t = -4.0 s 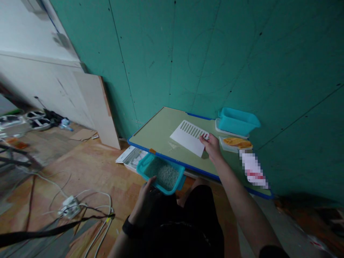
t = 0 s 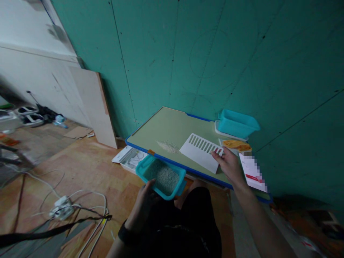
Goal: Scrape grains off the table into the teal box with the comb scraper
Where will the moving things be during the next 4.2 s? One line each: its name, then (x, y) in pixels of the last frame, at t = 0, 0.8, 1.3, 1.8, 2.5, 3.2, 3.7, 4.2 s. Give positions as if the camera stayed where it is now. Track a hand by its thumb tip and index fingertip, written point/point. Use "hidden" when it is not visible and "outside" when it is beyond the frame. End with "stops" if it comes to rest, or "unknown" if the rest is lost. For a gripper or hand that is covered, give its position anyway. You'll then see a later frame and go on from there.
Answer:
teal plastic box with grains: hidden (158, 175) (158, 175) (155, 175) (153, 173) (152, 173) (149, 172) (148, 172)
white slotted comb scraper: (201, 152) (176, 146) (172, 150) (199, 151) (175, 143) (168, 147) (165, 143) (170, 142)
right hand: (211, 152)/(213, 152) (185, 144)/(189, 144) (180, 146)/(183, 145) (208, 151)/(212, 151) (183, 140)/(186, 141) (178, 144)/(180, 144) (174, 141)/(177, 141) (178, 140)/(181, 141)

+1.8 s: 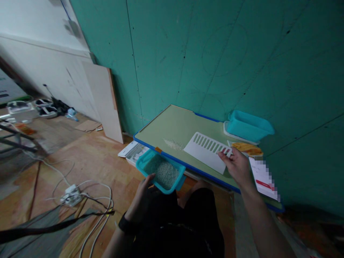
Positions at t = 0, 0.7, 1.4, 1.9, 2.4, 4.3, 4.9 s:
teal plastic box with grains: (161, 172) (159, 170) (158, 170) (155, 168) (154, 169) (162, 172) (163, 173)
white slotted comb scraper: (207, 152) (182, 142) (176, 145) (172, 141) (177, 141) (194, 140) (187, 147)
left hand: (155, 176)/(156, 175) (153, 173)/(155, 174) (152, 173)/(154, 173) (149, 171)/(150, 173) (148, 171)/(149, 173) (156, 173)/(157, 173) (154, 176)/(157, 175)
right hand: (218, 152)/(221, 152) (191, 140)/(194, 140) (185, 143)/(188, 143) (182, 140)/(184, 140) (186, 139)/(189, 140) (204, 139)/(206, 139) (197, 145)/(199, 144)

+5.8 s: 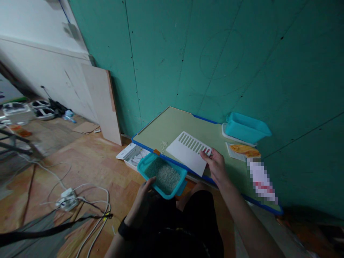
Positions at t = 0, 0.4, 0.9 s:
teal plastic box with grains: (162, 176) (151, 171) (153, 171)
white slotted comb scraper: (189, 153) (178, 135) (171, 146)
left hand: (156, 177)/(156, 178) (147, 174)/(147, 175) (147, 175)/(148, 176)
right hand: (200, 151)/(202, 150) (185, 134)/(188, 135) (179, 143)/(182, 142)

